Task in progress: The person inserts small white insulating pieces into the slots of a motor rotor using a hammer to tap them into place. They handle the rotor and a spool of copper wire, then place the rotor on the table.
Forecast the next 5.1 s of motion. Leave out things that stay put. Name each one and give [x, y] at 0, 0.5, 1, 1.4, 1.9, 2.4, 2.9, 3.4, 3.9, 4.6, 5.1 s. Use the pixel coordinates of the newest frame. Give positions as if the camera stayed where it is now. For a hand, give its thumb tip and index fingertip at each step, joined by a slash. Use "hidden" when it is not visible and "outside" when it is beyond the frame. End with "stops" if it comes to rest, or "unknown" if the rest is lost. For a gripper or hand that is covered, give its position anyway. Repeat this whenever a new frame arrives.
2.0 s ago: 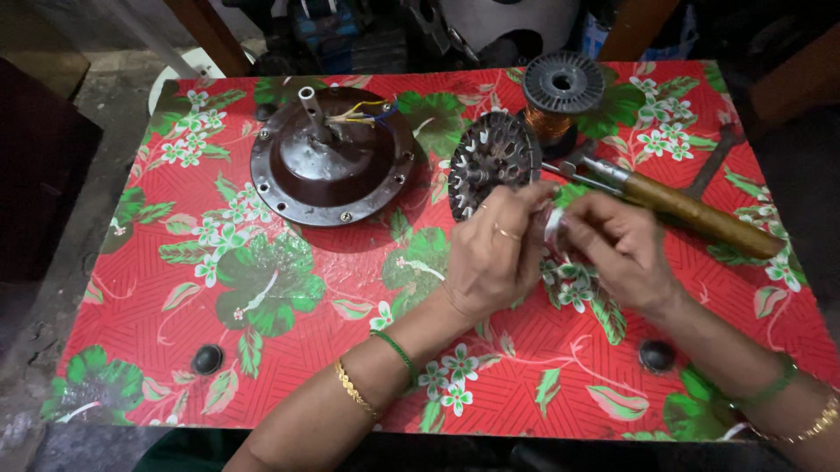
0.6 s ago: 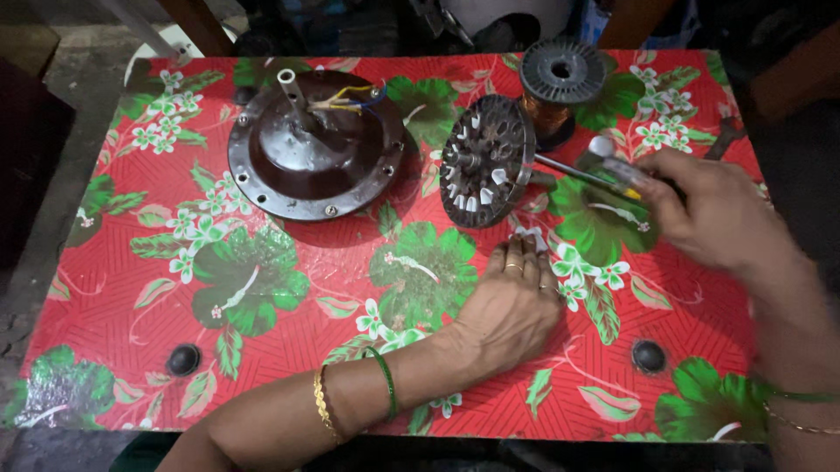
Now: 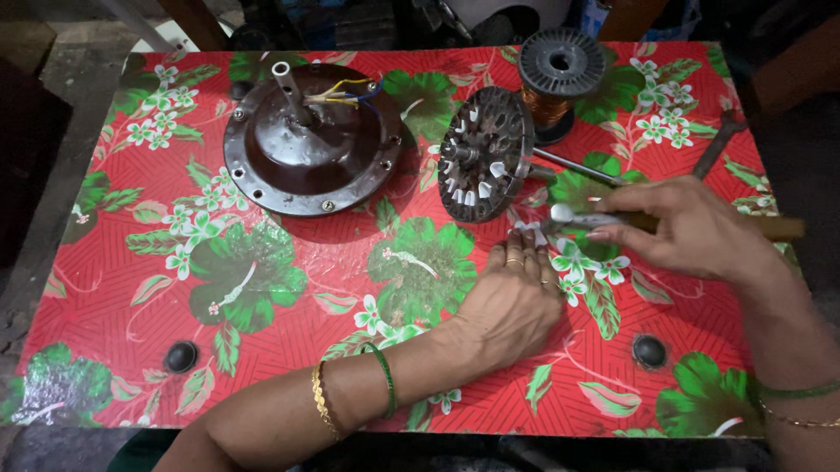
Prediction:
wooden-handled hammer: [672, 224] [663, 230] [657, 217] [658, 224] [652, 222] [671, 227] [673, 232] [657, 221] [665, 225] [657, 224] [655, 226]
small white insulating piece: [529, 232] [528, 230] [530, 234] [528, 233] [531, 233] [528, 231] [529, 228] [540, 230] [538, 234] [536, 234] [526, 213]
left hand: [540, 301]/[534, 251] [542, 301]/[532, 249] [541, 302]/[529, 263] [541, 305]/[529, 265] [544, 303]/[532, 264] [544, 304]/[532, 264] [544, 299]/[534, 264] [530, 261]/[532, 246] [518, 262]/[517, 244] [533, 259]/[526, 245] [532, 273]/[513, 262]
right hand: [597, 237]/[589, 203] [596, 253]/[601, 225] [587, 227]/[585, 198] [584, 236]/[584, 206] [580, 224]/[585, 203] [588, 233]/[593, 203] [592, 247]/[602, 224] [590, 209]/[606, 194] [587, 214]/[601, 198] [589, 213]/[593, 192] [589, 221]/[592, 207]

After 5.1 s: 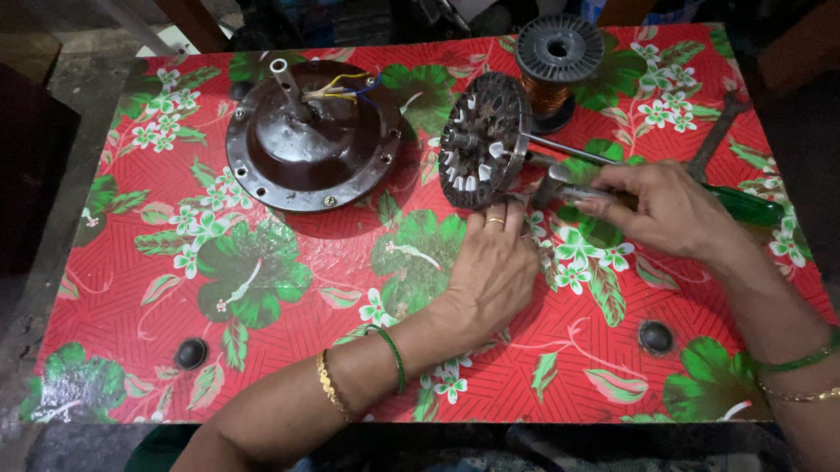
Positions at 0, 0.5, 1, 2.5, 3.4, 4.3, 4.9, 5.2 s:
wooden-handled hammer: [650, 211] [644, 214] [645, 216] [661, 220] [664, 220] [673, 209] [669, 206] [666, 207]
left hand: [529, 263]/[511, 253] [546, 261]/[515, 240] [547, 261]/[515, 234] [550, 261]/[515, 234] [547, 269]/[524, 237] [534, 268]/[528, 237] stops
right hand: [585, 209]/[588, 195] [568, 209]/[579, 197] [570, 200]/[573, 182] [576, 223]/[590, 204] [593, 212]/[587, 177] [602, 223]/[590, 187] [600, 220]/[590, 189] [588, 206]/[590, 187]

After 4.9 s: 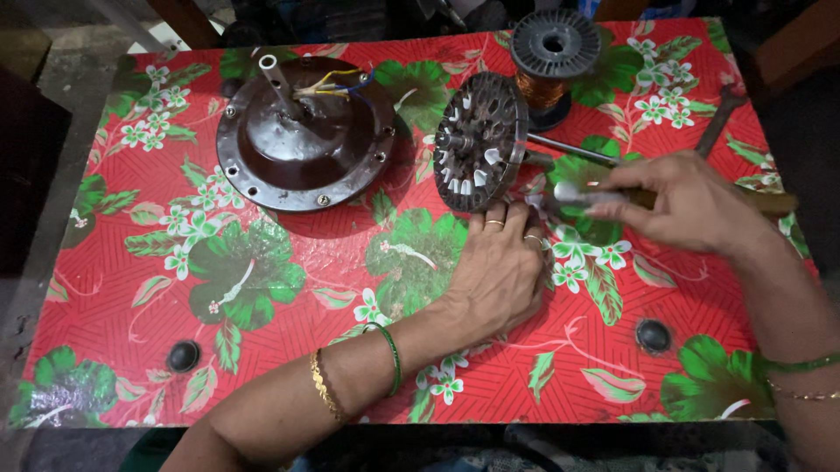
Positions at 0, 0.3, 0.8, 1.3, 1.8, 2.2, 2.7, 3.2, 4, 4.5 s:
wooden-handled hammer: [669, 201] [666, 202] [681, 217] [682, 228] stops
small white insulating piece: [534, 205] [535, 205] [553, 230] [555, 217] [558, 199] [558, 112] [540, 139] [544, 134] [545, 146] [539, 154]
left hand: [534, 266]/[528, 233] [535, 269]/[529, 235] [549, 265]/[540, 246] [540, 260]/[537, 243] [542, 222]/[549, 179] [514, 205]/[448, 65] [514, 200]/[445, 74] [513, 214]/[450, 82] [514, 222]/[454, 82] [513, 223]/[452, 80]
right hand: [599, 216]/[589, 185] [587, 202]/[589, 182] [611, 221]/[627, 183] [574, 257]/[572, 236] [574, 207]/[560, 185] [573, 114]/[568, 87] [551, 143]/[551, 113] [549, 166]/[550, 128] [553, 156]/[551, 131] [547, 160]/[553, 152]

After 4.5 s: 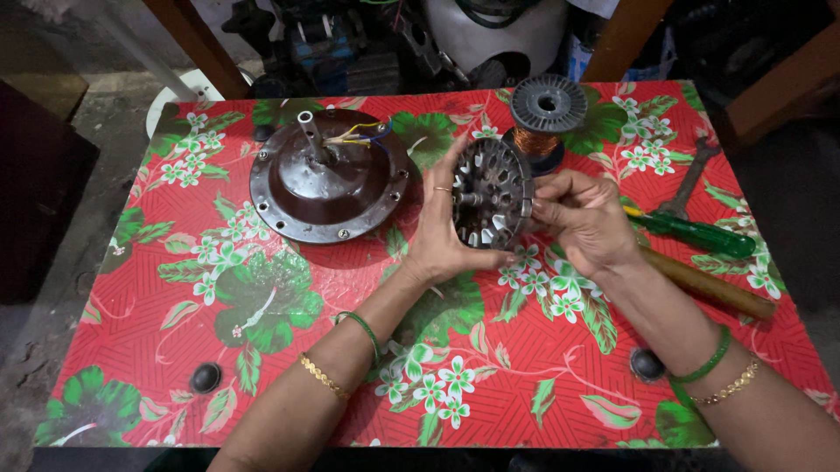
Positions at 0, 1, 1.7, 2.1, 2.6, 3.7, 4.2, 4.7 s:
slotted motor rotor: [492, 195] [492, 196] [493, 199] [492, 199] [491, 198] [495, 201] [496, 201] [470, 189]
small white insulating piece: [533, 199] hidden hidden hidden hidden hidden [511, 204] [486, 188]
left hand: [510, 260]/[456, 135] [514, 260]/[462, 142] [513, 266]/[468, 147] [513, 265]/[466, 150] [514, 262]/[462, 148] [519, 262]/[464, 150] [481, 251]/[482, 151] [449, 234]/[478, 156]
right hand: [540, 204]/[545, 197] [536, 205]/[529, 189] [535, 205]/[538, 193] [535, 219]/[526, 193] [536, 202]/[536, 194] [533, 210]/[538, 195] [527, 207]/[527, 199] [498, 187]/[494, 178]

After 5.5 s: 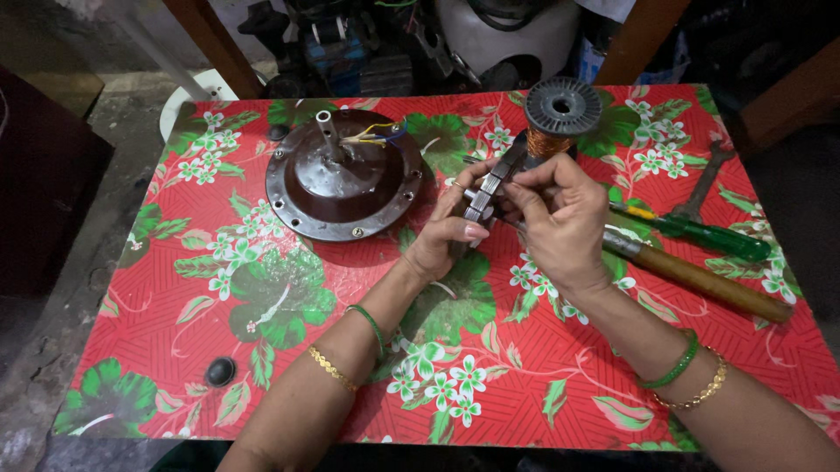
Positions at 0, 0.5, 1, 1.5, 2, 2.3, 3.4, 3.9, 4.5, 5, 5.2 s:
slotted motor rotor: [492, 185] [491, 185] [506, 200] [527, 225] [535, 222] [537, 225] [532, 221] [533, 221] [522, 223] stops
left hand: [473, 231]/[498, 161] [477, 233]/[496, 162] [498, 257]/[503, 166] [533, 290]/[524, 177] [547, 282]/[536, 188] [553, 280]/[535, 203] [559, 268]/[538, 220] [556, 266]/[537, 218] [450, 180]/[470, 160] [473, 189]/[493, 170] [491, 197]/[494, 186]
right hand: [511, 182]/[518, 182] [511, 190]/[520, 188] [526, 205]/[537, 192] [561, 230]/[572, 196] [548, 221]/[531, 150] [546, 234]/[511, 165] [543, 225]/[508, 163] [543, 223]/[509, 166] [597, 190]/[515, 152] [573, 205]/[510, 167] [571, 203]/[508, 167]

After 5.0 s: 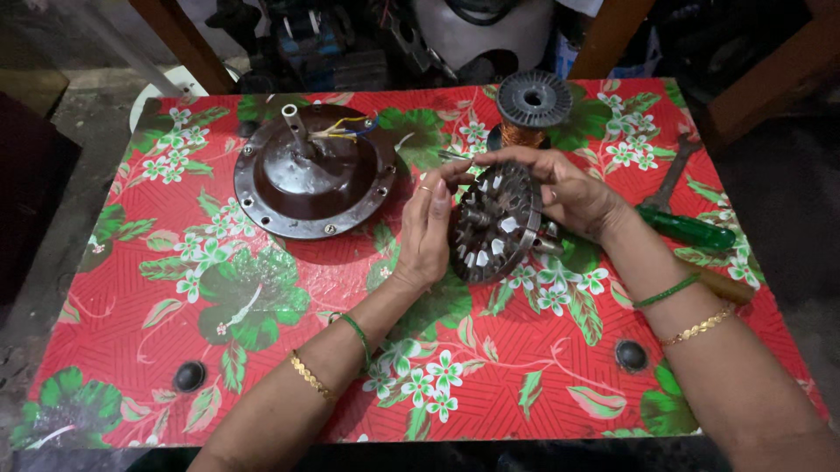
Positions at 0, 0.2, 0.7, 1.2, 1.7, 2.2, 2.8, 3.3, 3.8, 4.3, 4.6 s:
slotted motor rotor: [496, 222] [498, 222] [499, 218] [500, 216] [481, 200] [503, 222] [472, 208] stops
left hand: [443, 185]/[464, 164] [463, 192]/[466, 181] [486, 205]/[451, 226] [482, 203]/[455, 216] [472, 195]/[453, 204] [465, 187]/[466, 181] [454, 179]/[438, 181] [436, 177]/[441, 185] [436, 176]/[438, 189] [434, 173]/[430, 195] [423, 172]/[430, 199]
right hand: [543, 198]/[481, 161] [541, 196]/[480, 161] [540, 173]/[479, 156] [553, 171]/[480, 156] [549, 155]/[507, 158] [548, 142]/[501, 173] [514, 209]/[505, 185] [505, 210]/[504, 193] [498, 212]/[507, 196] [491, 211]/[496, 196] [558, 119]/[540, 134]

